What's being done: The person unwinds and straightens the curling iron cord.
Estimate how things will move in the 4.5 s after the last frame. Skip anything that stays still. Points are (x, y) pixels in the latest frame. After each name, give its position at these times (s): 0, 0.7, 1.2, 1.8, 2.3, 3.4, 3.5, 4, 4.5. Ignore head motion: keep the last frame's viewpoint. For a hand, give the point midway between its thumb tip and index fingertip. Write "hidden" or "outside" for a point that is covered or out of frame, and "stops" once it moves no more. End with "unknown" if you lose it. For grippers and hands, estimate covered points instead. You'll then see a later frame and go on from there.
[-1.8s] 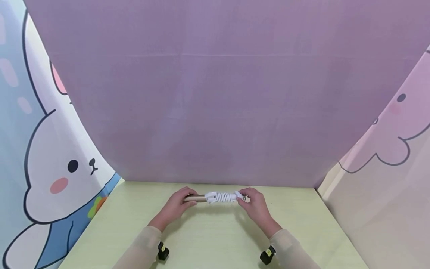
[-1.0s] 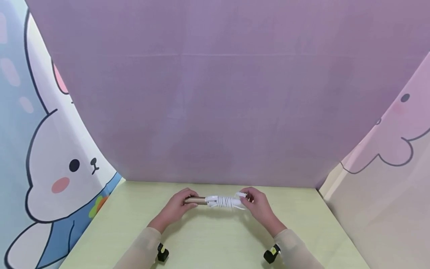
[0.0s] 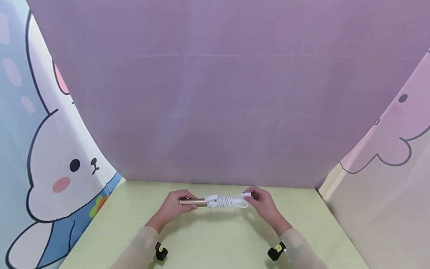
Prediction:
white and gold curling iron with cord: (212, 201) (210, 197) (208, 193) (212, 200) (212, 195) (213, 202) (214, 202) (211, 197) (209, 194)
right hand: (243, 196) (243, 198) (240, 203) (250, 189) (245, 208) (252, 187) (254, 186) (258, 199) (260, 208)

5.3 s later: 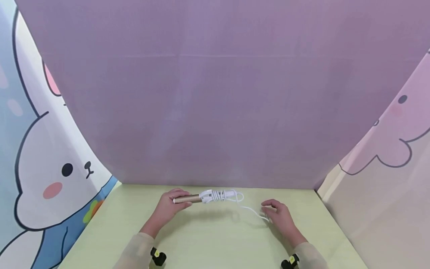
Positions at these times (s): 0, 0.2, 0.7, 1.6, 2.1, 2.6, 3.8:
right hand: (261, 206) (258, 204) (242, 207) (247, 196) (242, 207) (241, 205) (251, 199)

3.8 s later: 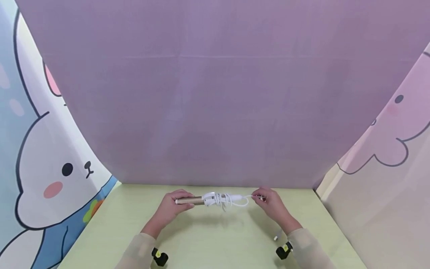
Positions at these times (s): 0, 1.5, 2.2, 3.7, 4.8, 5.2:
right hand: (251, 198) (246, 206) (229, 212) (246, 192) (241, 202) (245, 192)

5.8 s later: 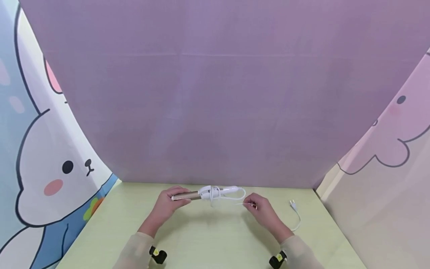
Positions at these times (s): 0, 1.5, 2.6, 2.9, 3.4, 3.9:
right hand: (243, 205) (230, 211) (235, 198) (240, 193) (246, 198) (237, 212)

